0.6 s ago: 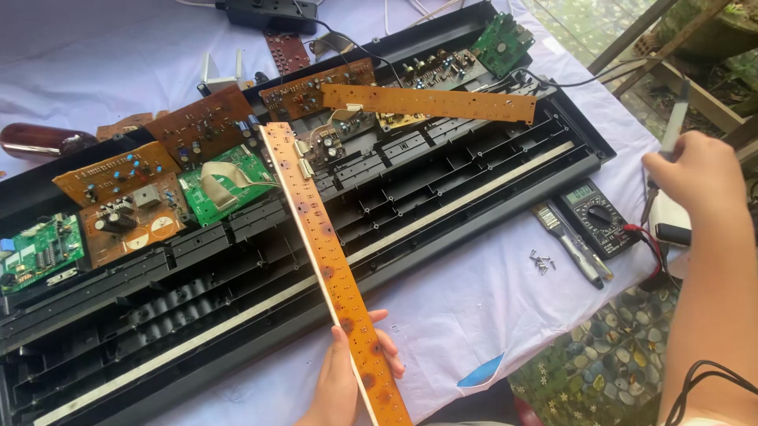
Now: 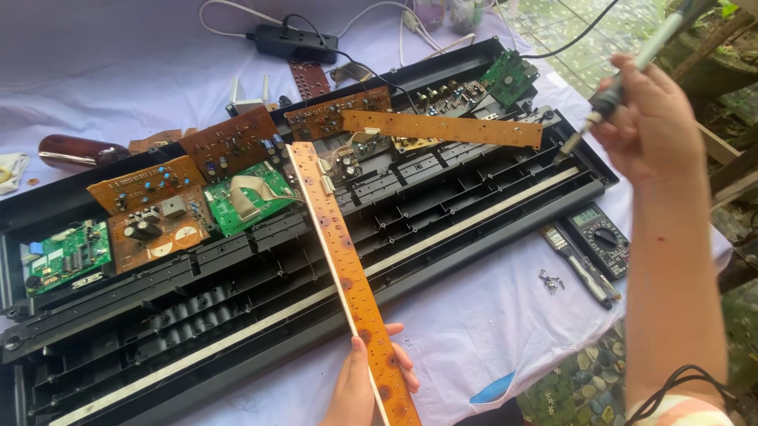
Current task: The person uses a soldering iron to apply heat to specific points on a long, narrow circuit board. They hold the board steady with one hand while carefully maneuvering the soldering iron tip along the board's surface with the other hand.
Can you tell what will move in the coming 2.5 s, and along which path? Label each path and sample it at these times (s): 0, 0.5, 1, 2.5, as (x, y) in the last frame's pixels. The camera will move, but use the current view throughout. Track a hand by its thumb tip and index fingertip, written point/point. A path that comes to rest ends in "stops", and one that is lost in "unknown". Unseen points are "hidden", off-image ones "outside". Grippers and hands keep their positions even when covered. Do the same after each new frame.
grey and white soldering iron: (628, 75) (378, 100) (387, 114) (356, 146)
long narrow orange circuit board with white edge: (353, 288) (346, 272) (347, 271) (344, 266)
left hand: (355, 333)/(402, 330) (356, 342)/(394, 325) (364, 344)/(388, 324) (360, 337)/(386, 326)
right hand: (625, 68)/(612, 70) (356, 110)/(349, 94) (363, 124)/(359, 114) (331, 150)/(326, 143)

